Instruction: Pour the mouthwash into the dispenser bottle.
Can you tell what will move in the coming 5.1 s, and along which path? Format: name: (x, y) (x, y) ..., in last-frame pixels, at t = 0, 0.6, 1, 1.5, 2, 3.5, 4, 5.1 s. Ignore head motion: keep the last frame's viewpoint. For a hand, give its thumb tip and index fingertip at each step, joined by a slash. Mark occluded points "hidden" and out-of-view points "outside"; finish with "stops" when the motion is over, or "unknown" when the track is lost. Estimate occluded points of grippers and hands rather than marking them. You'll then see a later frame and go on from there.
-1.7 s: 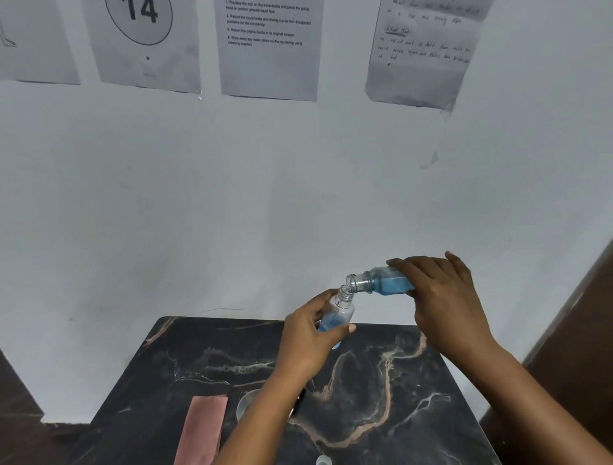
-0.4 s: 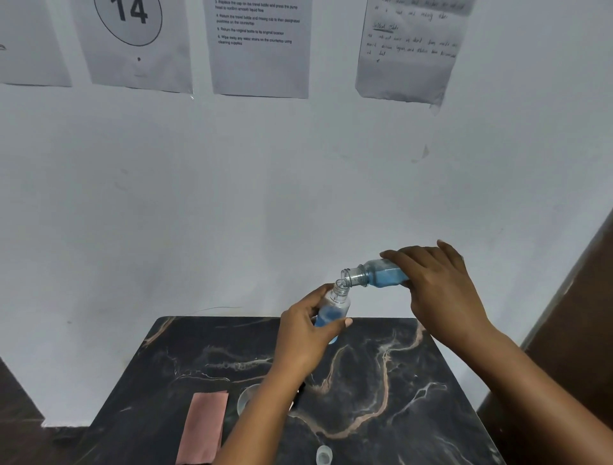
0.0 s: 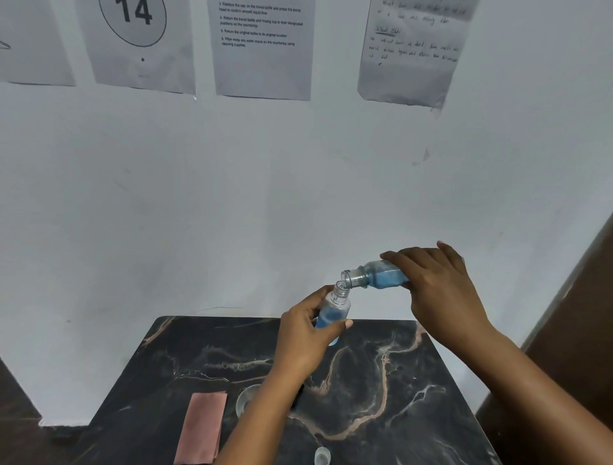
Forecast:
clear mouthwash bottle: (397, 272) (398, 271) (397, 270) (395, 268) (395, 271) (394, 266) (391, 266) (396, 260)
small clear dispenser bottle: (332, 312) (331, 313) (331, 312) (329, 313) (329, 317) (327, 317) (325, 320) (327, 323)
left hand: (352, 319)/(341, 285) (352, 319)/(339, 286) (350, 320)/(337, 288) (350, 318)/(340, 290) (349, 321)/(338, 293) (347, 322)/(336, 292) (344, 325)/(332, 296) (348, 325)/(338, 299)
right hand: (420, 288)/(394, 257) (422, 289)/(393, 256) (421, 288)/(390, 255) (421, 287)/(388, 254) (421, 291)/(387, 258) (425, 279)/(385, 252) (425, 279)/(383, 252) (425, 271)/(385, 247)

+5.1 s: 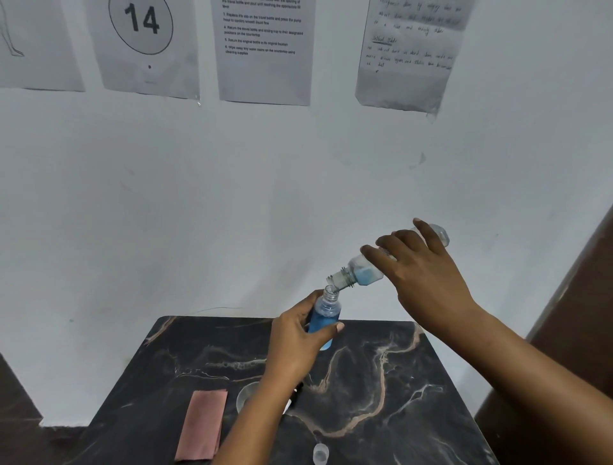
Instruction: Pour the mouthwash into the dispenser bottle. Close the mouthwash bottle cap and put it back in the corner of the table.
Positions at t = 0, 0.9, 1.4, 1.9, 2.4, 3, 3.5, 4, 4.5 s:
clear mouthwash bottle: (391, 257) (389, 255) (388, 252) (388, 250) (385, 250) (392, 255) (402, 261) (387, 302) (382, 340)
small clear dispenser bottle: (325, 317) (327, 319) (331, 322) (335, 325) (339, 330) (348, 335) (352, 332) (355, 325) (343, 352)
left hand: (345, 320)/(335, 294) (346, 322)/(337, 295) (348, 324)/(339, 298) (351, 327)/(344, 301) (354, 332)/(344, 306) (360, 338)/(350, 313) (363, 334)/(351, 304) (361, 331)/(352, 301) (348, 370)/(335, 342)
right hand: (419, 268)/(380, 245) (410, 258)/(377, 245) (401, 251)/(374, 244) (397, 250)/(373, 245) (389, 250)/(368, 246) (396, 256)/(374, 250) (420, 260)/(385, 249) (396, 319)/(385, 286) (376, 353)/(386, 332)

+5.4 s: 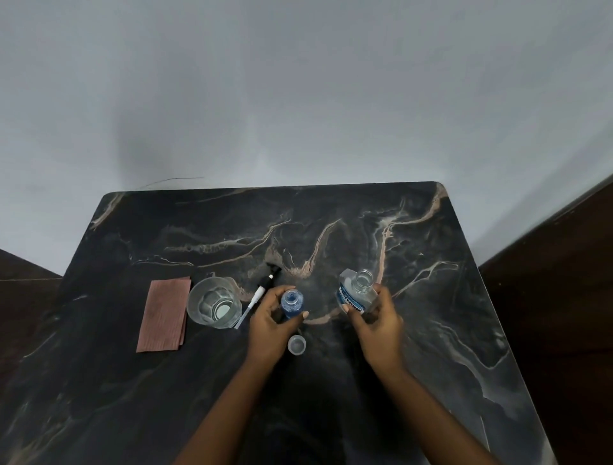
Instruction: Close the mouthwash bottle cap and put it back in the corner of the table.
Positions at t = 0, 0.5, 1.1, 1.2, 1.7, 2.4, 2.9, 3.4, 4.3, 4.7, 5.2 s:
clear mouthwash bottle: (358, 293) (356, 297) (354, 295) (354, 295) (354, 295) (356, 298) (356, 259) (312, 202) (300, 208) (302, 202) (303, 183)
translucent mouthwash cap: (297, 344) (297, 344) (302, 348) (306, 351) (375, 314) (365, 280) (373, 215) (319, 98) (305, 87) (320, 98) (322, 64)
left hand: (306, 316)/(297, 293) (310, 329)/(283, 283) (310, 363)/(300, 344) (314, 363)/(308, 348) (375, 335)/(359, 286) (377, 308)/(352, 267) (391, 275)/(352, 213) (391, 228)/(279, 129) (375, 233)/(247, 121) (369, 228)/(270, 128) (379, 206)/(261, 87)
right hand: (347, 308)/(360, 286) (341, 321)/(365, 288) (322, 376)/(330, 356) (325, 365)/(327, 352) (376, 331)/(377, 307) (360, 290)/(367, 265) (354, 233)/(378, 198) (336, 80)/(296, 32) (231, 100)/(264, 74) (220, 105)/(313, 88) (261, 42)/(267, 49)

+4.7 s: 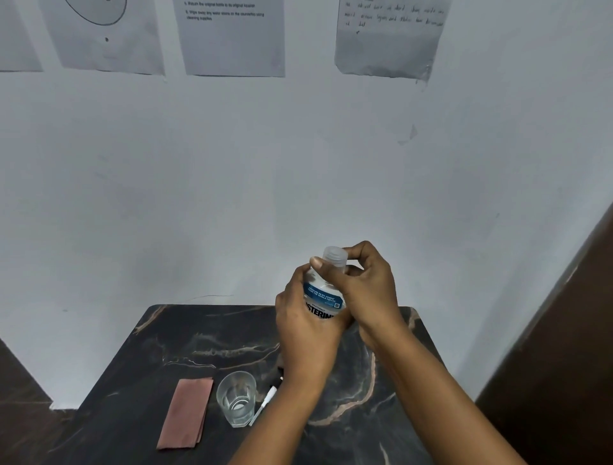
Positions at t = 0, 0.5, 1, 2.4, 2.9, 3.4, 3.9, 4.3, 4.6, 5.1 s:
clear mouthwash bottle: (324, 297) (325, 288) (325, 290) (331, 287) (348, 301) (334, 290) (333, 288) (337, 295) (347, 305) (366, 322)
translucent mouthwash cap: (334, 258) (335, 249) (335, 249) (340, 248) (354, 251) (343, 252) (341, 247) (343, 259) (338, 269) (361, 293)
left hand: (353, 303)/(317, 266) (355, 292)/(314, 253) (357, 294)/(317, 254) (360, 296)/(333, 259) (378, 306)/(354, 261) (367, 294)/(338, 259) (365, 295)/(342, 249) (359, 300)/(348, 262) (351, 307)/(343, 277) (366, 322)/(362, 292)
right hand: (310, 260)/(332, 256) (324, 248)/(320, 246) (326, 249)/(322, 248) (336, 251)/(329, 236) (359, 246)/(333, 236) (335, 261)/(338, 240) (343, 250)/(329, 234) (335, 267)/(340, 250) (350, 287)/(352, 260) (373, 325)/(371, 303)

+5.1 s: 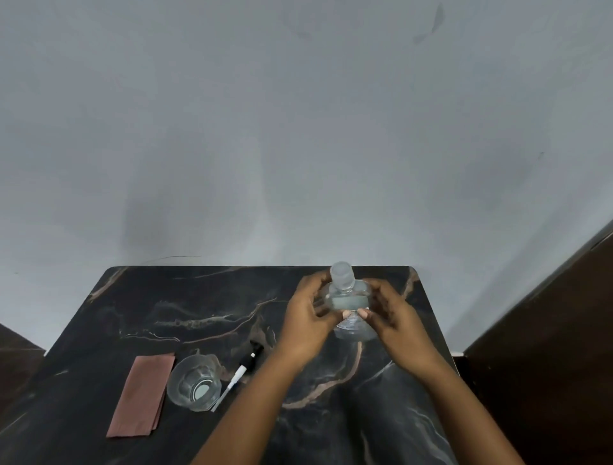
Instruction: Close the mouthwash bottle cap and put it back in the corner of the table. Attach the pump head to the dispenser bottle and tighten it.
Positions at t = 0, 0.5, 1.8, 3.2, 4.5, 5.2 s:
clear mouthwash bottle: (349, 306) (393, 290) (386, 279) stops
small clear dispenser bottle: (272, 390) (272, 390) (272, 390) (272, 387) (254, 336) (248, 333)
translucent mouthwash cap: (342, 274) (397, 271) (394, 257) stops
black pump head with white tube: (245, 365) (245, 365) (245, 365) (249, 365) (334, 261) (278, 245)
left hand: (348, 309)/(342, 272) (390, 312)/(376, 270) (384, 306)/(370, 265) (281, 404)/(267, 361) (269, 350)/(254, 312) (263, 355)/(247, 304)
right hand: (357, 311)/(356, 284) (395, 306)/(404, 292) (387, 302)/(414, 281) (254, 361)/(240, 358) (330, 275)/(354, 241) (267, 255)/(287, 170)

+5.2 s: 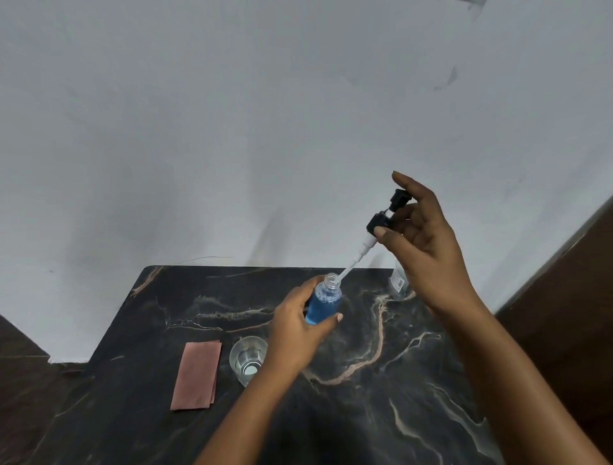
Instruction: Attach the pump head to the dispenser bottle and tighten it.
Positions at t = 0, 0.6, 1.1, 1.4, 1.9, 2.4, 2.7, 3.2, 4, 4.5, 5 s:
small clear dispenser bottle: (324, 302) (324, 297) (330, 288) (336, 289) (340, 285) (341, 287) (342, 282) (348, 283) (348, 293) (345, 290) (343, 297)
black pump head with white tube: (379, 224) (340, 252) (344, 254) (348, 252) (353, 251) (357, 253) (358, 249) (365, 251) (362, 261) (365, 252) (357, 262)
left hand: (342, 315)/(329, 276) (344, 306)/(330, 270) (349, 299)/(339, 264) (357, 298)/(347, 267) (365, 293)/(354, 255) (361, 298)/(357, 264) (364, 291)/(355, 252) (367, 296)/(357, 244) (367, 310)/(358, 263) (365, 300)/(362, 258) (363, 307)/(356, 266)
right hand: (378, 229)/(396, 175) (335, 264)/(371, 203) (332, 265)/(341, 248) (328, 265)/(349, 245) (343, 265)/(353, 236) (339, 267)/(356, 243) (354, 256)/(349, 240) (364, 260)/(349, 234) (357, 268)/(339, 249) (352, 258)/(350, 244) (350, 273)/(339, 260)

